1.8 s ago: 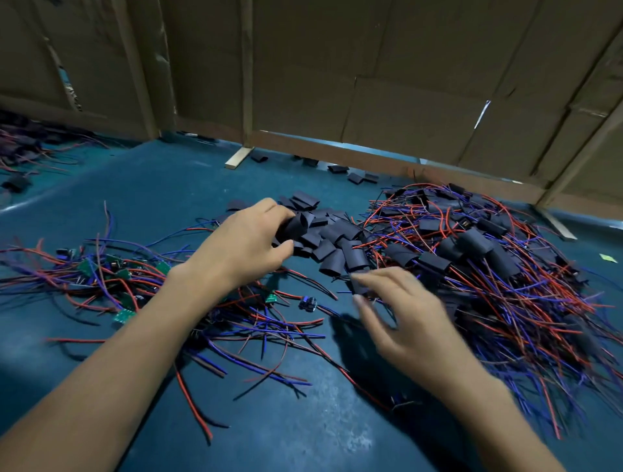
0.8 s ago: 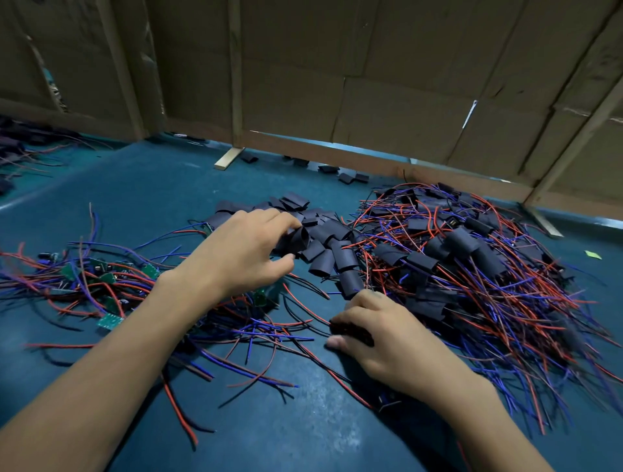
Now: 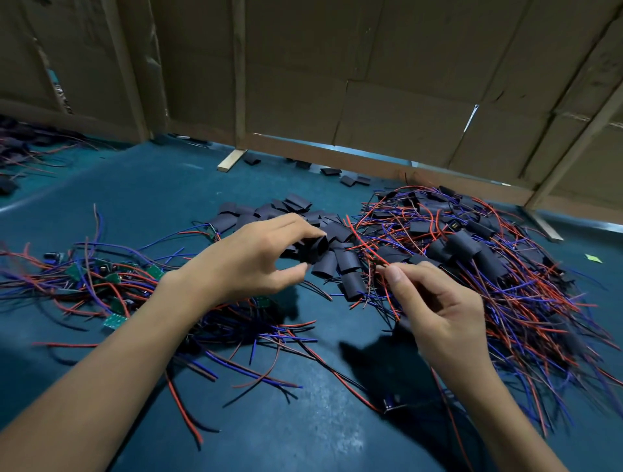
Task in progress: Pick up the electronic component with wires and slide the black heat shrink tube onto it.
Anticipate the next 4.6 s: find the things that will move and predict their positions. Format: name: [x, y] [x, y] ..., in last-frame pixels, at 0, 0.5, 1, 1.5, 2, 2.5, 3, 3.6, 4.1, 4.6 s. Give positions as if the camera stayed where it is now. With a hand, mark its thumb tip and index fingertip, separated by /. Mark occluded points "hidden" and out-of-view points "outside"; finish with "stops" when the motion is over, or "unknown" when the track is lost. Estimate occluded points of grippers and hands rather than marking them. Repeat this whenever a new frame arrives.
black heat shrink tube: [311, 248] [318, 246] [322, 257] [298, 249] [326, 251] [349, 276] [348, 274] [361, 283] [447, 233] [423, 249]
small circuit board with wires: [386, 270] [371, 286] [367, 292] [378, 323] [392, 309] [377, 278] [367, 280] [369, 284] [447, 233] [423, 249]
left hand: [305, 264]/[322, 233] [313, 262]/[325, 227] [310, 262]/[329, 243] [299, 244]/[309, 241] [307, 254]/[326, 232] [334, 280]/[350, 257] [333, 277]/[347, 254] [350, 282]/[358, 261] [331, 273]/[339, 229] [325, 294]/[318, 276]
right hand: [391, 276]/[379, 277] [376, 291]/[370, 298] [370, 294]/[366, 302] [363, 299]/[364, 284] [380, 287]/[370, 280] [380, 285]/[380, 269] [377, 290]/[373, 285] [375, 285]/[373, 293] [459, 248]/[461, 242] [411, 273]/[482, 244]

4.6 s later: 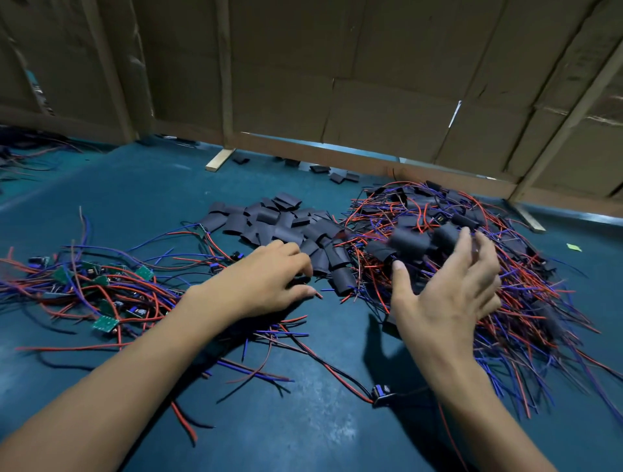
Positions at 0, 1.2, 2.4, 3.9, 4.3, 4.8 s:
small circuit board with wires: hidden [232, 261] [245, 190] [263, 232] [223, 202] [241, 201]
black heat shrink tube: hidden [339, 279] [339, 279] [330, 283] [323, 292] [324, 295]
left hand: [316, 290]/[309, 272] [233, 270]/[248, 272] [247, 198]/[250, 182] [245, 190]/[284, 188] [239, 185]/[271, 202] [265, 188]/[299, 212]
right hand: [399, 266]/[466, 235] [464, 263]/[466, 235] [367, 284]/[376, 263] [335, 294]/[322, 270] [319, 307]/[319, 272] [317, 308]/[321, 281]

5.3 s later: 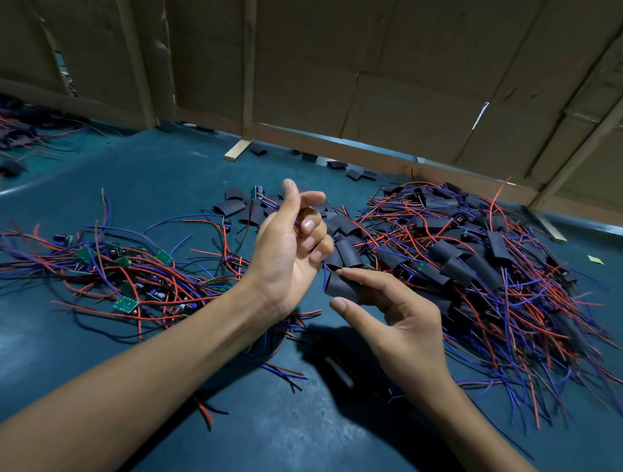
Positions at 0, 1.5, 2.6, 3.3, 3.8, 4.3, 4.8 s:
small circuit board with wires: [258, 193] [361, 241] [376, 247] [391, 254] [485, 261] hidden hidden
black heat shrink tube: [345, 287] [382, 278] [385, 260] [400, 260] [485, 263] hidden hidden
small circuit board with wires: [394, 391] [394, 391] [394, 391] [394, 391] [394, 391] [394, 391] [369, 327]
left hand: [289, 180]/[325, 199] [349, 214]/[385, 252] [362, 241]/[376, 224] [373, 257]/[387, 237] [302, 254]/[309, 226] [301, 256]/[292, 235] [320, 243]/[305, 225]
right hand: [337, 303]/[344, 272] [379, 280]/[383, 266] [384, 282]/[396, 244] [395, 269]/[412, 246] [478, 273]/[482, 247] [350, 375]/[357, 345] [359, 344]/[369, 333]

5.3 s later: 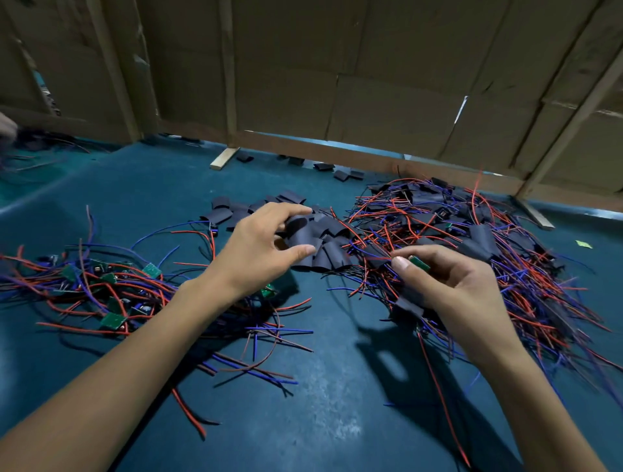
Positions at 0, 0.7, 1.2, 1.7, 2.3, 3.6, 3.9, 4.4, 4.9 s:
small circuit board with wires: [418, 263] [461, 259] [484, 258] [406, 277] [371, 263] [427, 219] [476, 233] stops
black heat shrink tube: [296, 227] [316, 243] [325, 242] [349, 265] [350, 263] [427, 219] [476, 233] stops
left hand: [312, 246]/[310, 209] [327, 249]/[319, 224] [323, 254]/[334, 204] [333, 268]/[367, 232] [344, 272]/[371, 227] [327, 267]/[326, 206] [286, 258]/[282, 249] [279, 231]/[282, 194] [275, 224]/[273, 180]
right hand: [396, 265]/[393, 259] [425, 254]/[426, 250] [454, 258]/[454, 250] [373, 274]/[379, 262] [374, 275]/[372, 252] [444, 241]/[448, 238] [481, 251]/[491, 244] [283, 330]/[289, 272] [296, 293]/[300, 294]

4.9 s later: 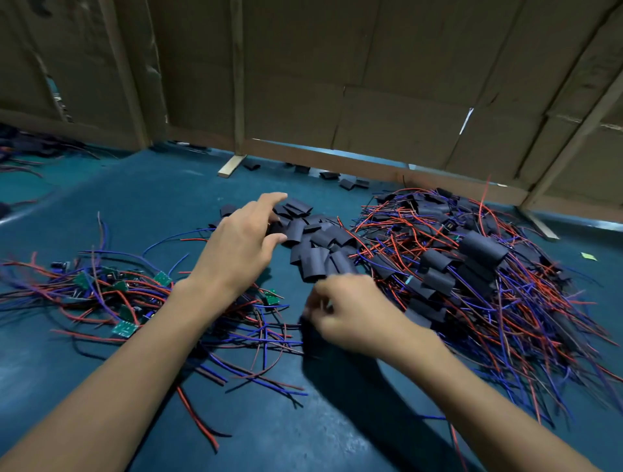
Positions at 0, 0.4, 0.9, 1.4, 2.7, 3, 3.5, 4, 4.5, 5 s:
small circuit board with wires: [272, 299] [292, 295] [395, 276] [400, 257] [395, 261] [391, 270] [373, 276] [371, 275] [348, 255] [344, 259]
black heat shrink tube: [276, 227] [273, 224] [303, 245] [307, 241] [307, 235] [305, 237] [312, 249] [320, 252] [330, 254] [338, 259]
left hand: [284, 234]/[283, 191] [281, 234]/[280, 195] [304, 258]/[315, 224] [314, 255]/[316, 219] [316, 249]/[312, 205] [312, 249]/[313, 207] [314, 255]/[325, 228] [317, 257]/[331, 222] [329, 260]/[344, 221] [330, 264]/[349, 223]
right hand: [304, 303]/[308, 304] [279, 309]/[308, 301] [375, 251]/[377, 250] [394, 243]/[386, 239] [388, 244]/[388, 249] [380, 251]/[386, 259] [353, 261]/[355, 251] [364, 254]/[358, 255] [357, 261]/[358, 255] [348, 264]/[350, 258]

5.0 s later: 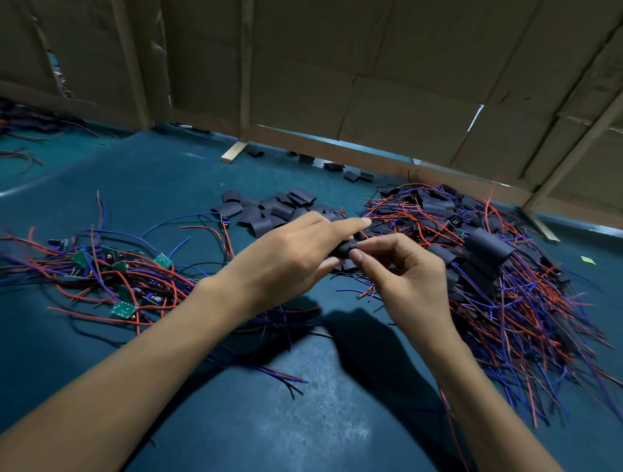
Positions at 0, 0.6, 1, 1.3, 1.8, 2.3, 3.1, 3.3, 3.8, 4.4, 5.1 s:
small circuit board with wires: [350, 249] [466, 196] hidden hidden hidden hidden hidden hidden hidden hidden hidden
black heat shrink tube: [344, 249] [466, 196] hidden hidden hidden hidden hidden hidden hidden hidden hidden
small circuit board with wires: hidden hidden hidden [227, 287] [300, 298] [343, 286] [403, 289] [403, 295] [411, 291] [397, 293] [403, 314]
black heat shrink tube: hidden hidden hidden hidden hidden [277, 261] [273, 264] [275, 262] [276, 265] [318, 234] [298, 219]
left hand: [335, 254]/[356, 213] [319, 261]/[319, 224] [318, 257]/[316, 228] [299, 226]/[288, 229] [305, 222]/[273, 232] [295, 272]/[288, 239] [269, 280]/[290, 251] [272, 277]/[286, 252] [275, 273]/[281, 266] [356, 233]/[371, 225] [336, 214]/[329, 218]
right hand: [353, 255]/[356, 248] [491, 211]/[489, 203] [313, 290]/[313, 263] [304, 325]/[313, 321] [353, 306]/[362, 305] [332, 290]/[340, 286] [371, 250]/[370, 255] [375, 251]/[377, 251] [377, 241]/[371, 228] [372, 242]/[373, 234] [367, 246]/[356, 254]

